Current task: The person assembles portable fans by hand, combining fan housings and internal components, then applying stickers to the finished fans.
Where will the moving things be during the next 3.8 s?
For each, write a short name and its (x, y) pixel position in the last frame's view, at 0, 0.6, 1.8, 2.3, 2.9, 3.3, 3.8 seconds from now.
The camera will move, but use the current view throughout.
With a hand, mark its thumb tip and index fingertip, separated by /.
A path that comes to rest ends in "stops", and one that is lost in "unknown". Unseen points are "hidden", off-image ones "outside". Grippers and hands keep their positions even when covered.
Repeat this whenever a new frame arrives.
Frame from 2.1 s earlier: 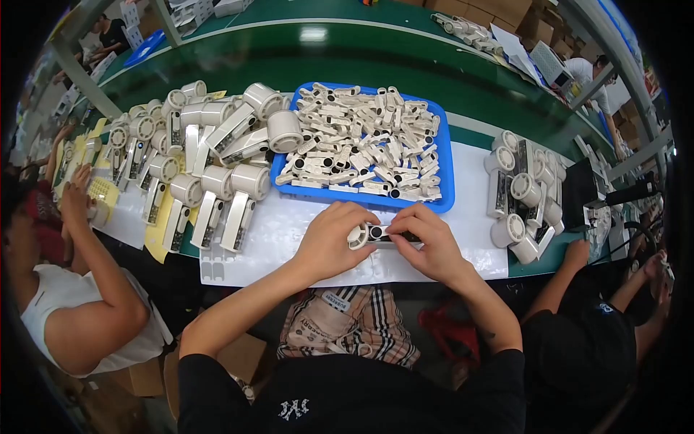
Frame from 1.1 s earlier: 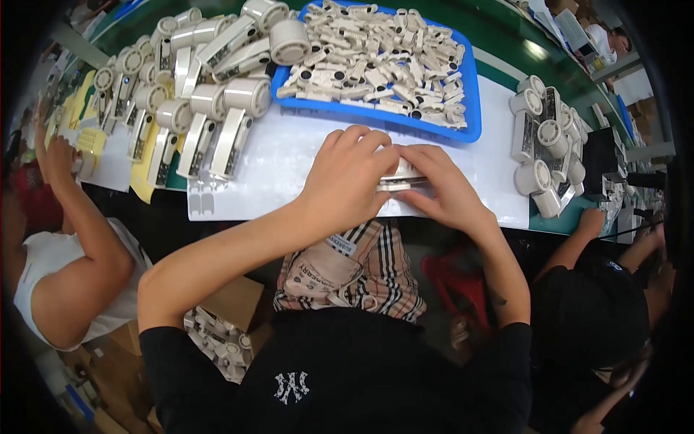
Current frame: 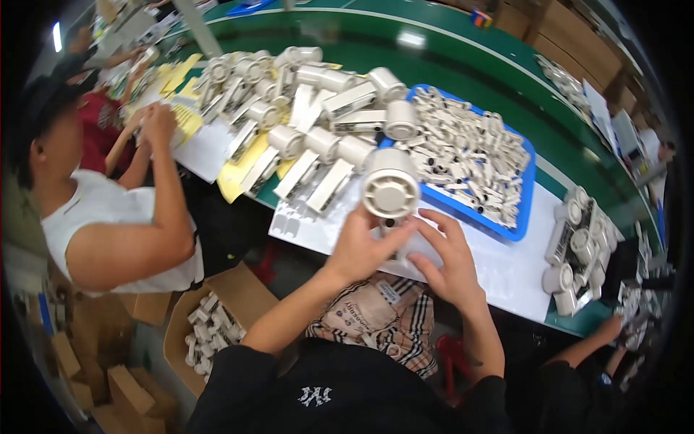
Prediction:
white handheld fan: (390, 201) (453, 230) (445, 213) (446, 210) (395, 212) (378, 193) (346, 182)
white cover strip with black disc: (390, 228) (437, 235) (431, 222) (436, 220) (386, 228) (370, 207) (342, 200)
white sheet of gray stickers: (410, 256) (410, 256) (425, 253) (423, 258) (410, 253) (418, 253) (426, 246)
left hand: (411, 230)/(405, 203) (461, 250)/(461, 225) (453, 225)/(455, 214) (458, 225)/(460, 209) (410, 224)/(411, 206) (394, 208)/(393, 185) (366, 191)/(372, 182)
right hand: (423, 251)/(427, 216) (505, 238)/(529, 231) (510, 238)/(513, 248) (537, 269)/(536, 277) (436, 260)/(444, 246) (432, 250)/(444, 220) (444, 250)/(453, 221)

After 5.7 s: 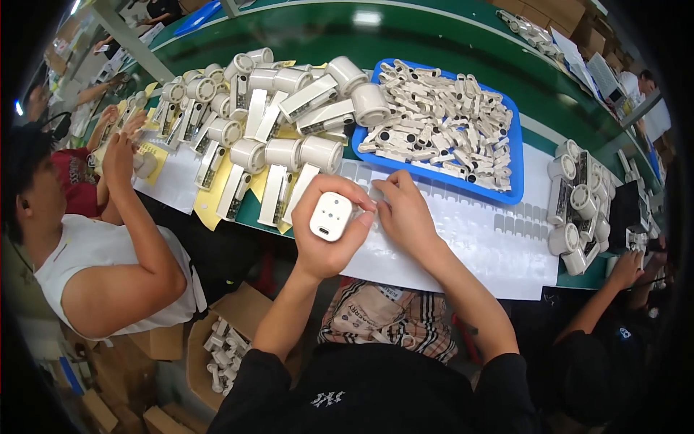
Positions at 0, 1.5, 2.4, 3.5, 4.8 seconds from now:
white handheld fan: (331, 216) (329, 227) (392, 231) (423, 233) (188, 115)
gray sticker: hidden (378, 193) (461, 220) (440, 241) (187, 99)
left hand: (367, 217)/(357, 198) (365, 222)/(351, 207) (431, 239)/(421, 224) (448, 250)/(444, 232) (214, 109)/(197, 90)
right hand: (379, 203)/(378, 192) (376, 195)/(379, 188) (472, 213)/(482, 178) (447, 250)/(467, 196) (502, 227)/(493, 204)

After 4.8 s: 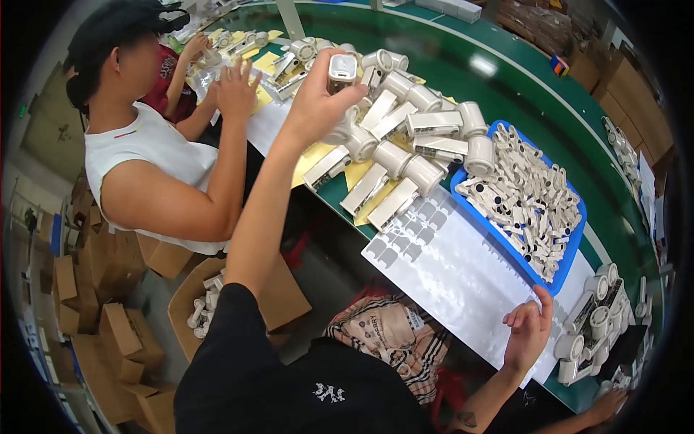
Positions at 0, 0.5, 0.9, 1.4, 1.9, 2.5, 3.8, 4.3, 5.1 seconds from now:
white handheld fan: (340, 81) (313, 76) (326, 107) (283, 130) (271, 136) (303, 137) stops
gray sticker: (343, 66) (309, 71) hidden hidden hidden hidden hidden hidden hidden
white handheld fan: hidden hidden hidden hidden hidden hidden (581, 285) (587, 280) (499, 296)
left hand: (365, 90)/(354, 64) (339, 73)/(314, 65) (315, 123)/(296, 112) (282, 147)/(262, 146) (270, 155)/(256, 151) (303, 170)/(289, 154) (421, 217)/(422, 213) (472, 291)/(476, 284) (484, 317)/(492, 263)
right hand: (534, 307)/(535, 286) (527, 317)/(531, 299) (536, 321)/(541, 302) (527, 316)/(532, 295) (508, 318)/(513, 296) (555, 355)/(571, 330) (549, 336)/(558, 325) (564, 301)/(587, 276) (543, 276)/(546, 266)

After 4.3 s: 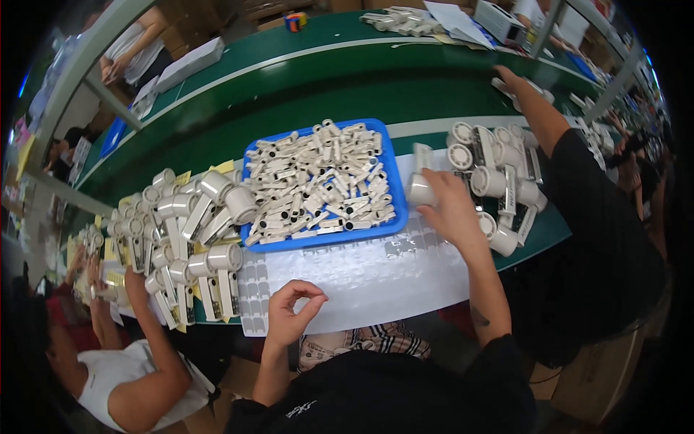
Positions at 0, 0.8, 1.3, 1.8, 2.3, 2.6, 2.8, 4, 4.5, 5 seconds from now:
white handheld fan: (422, 180) (334, 289) (325, 291) (331, 292) (332, 282) (335, 282) (334, 281) (351, 263) (355, 266) (345, 276)
white cover strip with black disc: hidden (386, 212) (349, 273) (347, 286) (352, 273) (356, 271) (354, 271) (371, 248) (372, 243) (365, 266)
left hand: (319, 298)/(317, 291) (353, 301)/(312, 267) (340, 300)/(316, 269) (344, 291)/(342, 276) (346, 283)/(341, 263) (347, 284)/(342, 266) (346, 282)/(342, 267) (356, 274)/(353, 252) (361, 272)/(351, 248) (352, 280)/(352, 260)
right hand: (426, 209)/(426, 170) (386, 213)/(382, 202) (355, 281)/(347, 269) (353, 289)/(350, 278) (360, 281)/(349, 269) (365, 279)/(353, 264) (363, 276)/(354, 263) (372, 262)/(382, 249) (392, 250)/(381, 238) (373, 272)/(366, 260)

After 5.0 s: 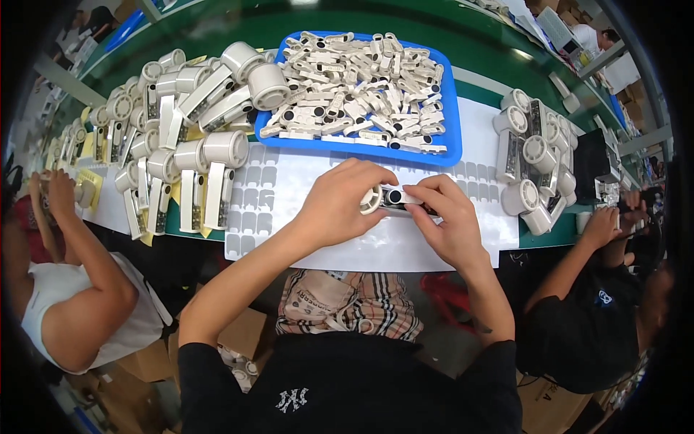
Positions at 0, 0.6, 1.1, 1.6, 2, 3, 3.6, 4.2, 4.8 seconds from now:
white handheld fan: (385, 201) (370, 200) (367, 198) (373, 193) (371, 188) (388, 210) (380, 209) (286, 206) (270, 209)
white cover strip with black disc: (404, 197) (386, 195) (383, 201) (401, 176) (390, 182) (395, 200) (386, 203) hidden hidden
left hand: (382, 212)/(391, 185) (367, 212)/(380, 190) (364, 208)/(374, 184) (367, 201)/(374, 175) (367, 196)/(375, 171) (366, 224)/(377, 210) (377, 218)/(379, 189) (297, 207)/(269, 167) (304, 218)/(293, 203)
right hand: (411, 208)/(408, 190) (399, 206)/(392, 190) (380, 213)/(395, 191) (397, 186)/(402, 174) (401, 195)/(396, 181) (398, 220)/(394, 186) (386, 224)/(387, 188) (448, 199)/(446, 174) (443, 188)/(441, 174)

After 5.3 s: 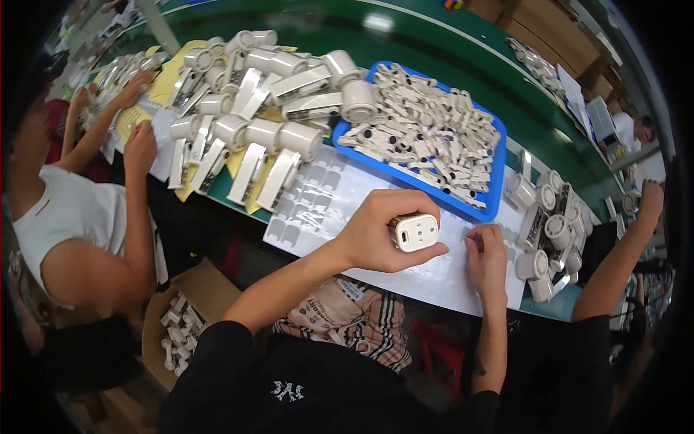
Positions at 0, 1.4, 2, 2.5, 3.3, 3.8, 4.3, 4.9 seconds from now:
white handheld fan: (414, 232) (424, 244) (433, 243) stops
gray sticker: hidden (468, 238) (449, 248) stops
left hand: (438, 252)/(434, 228) (443, 258)/(442, 240) (448, 260)/(451, 236) stops
right hand: (471, 242)/(471, 232) (470, 243)/(471, 237) (449, 255)/(486, 223) stops

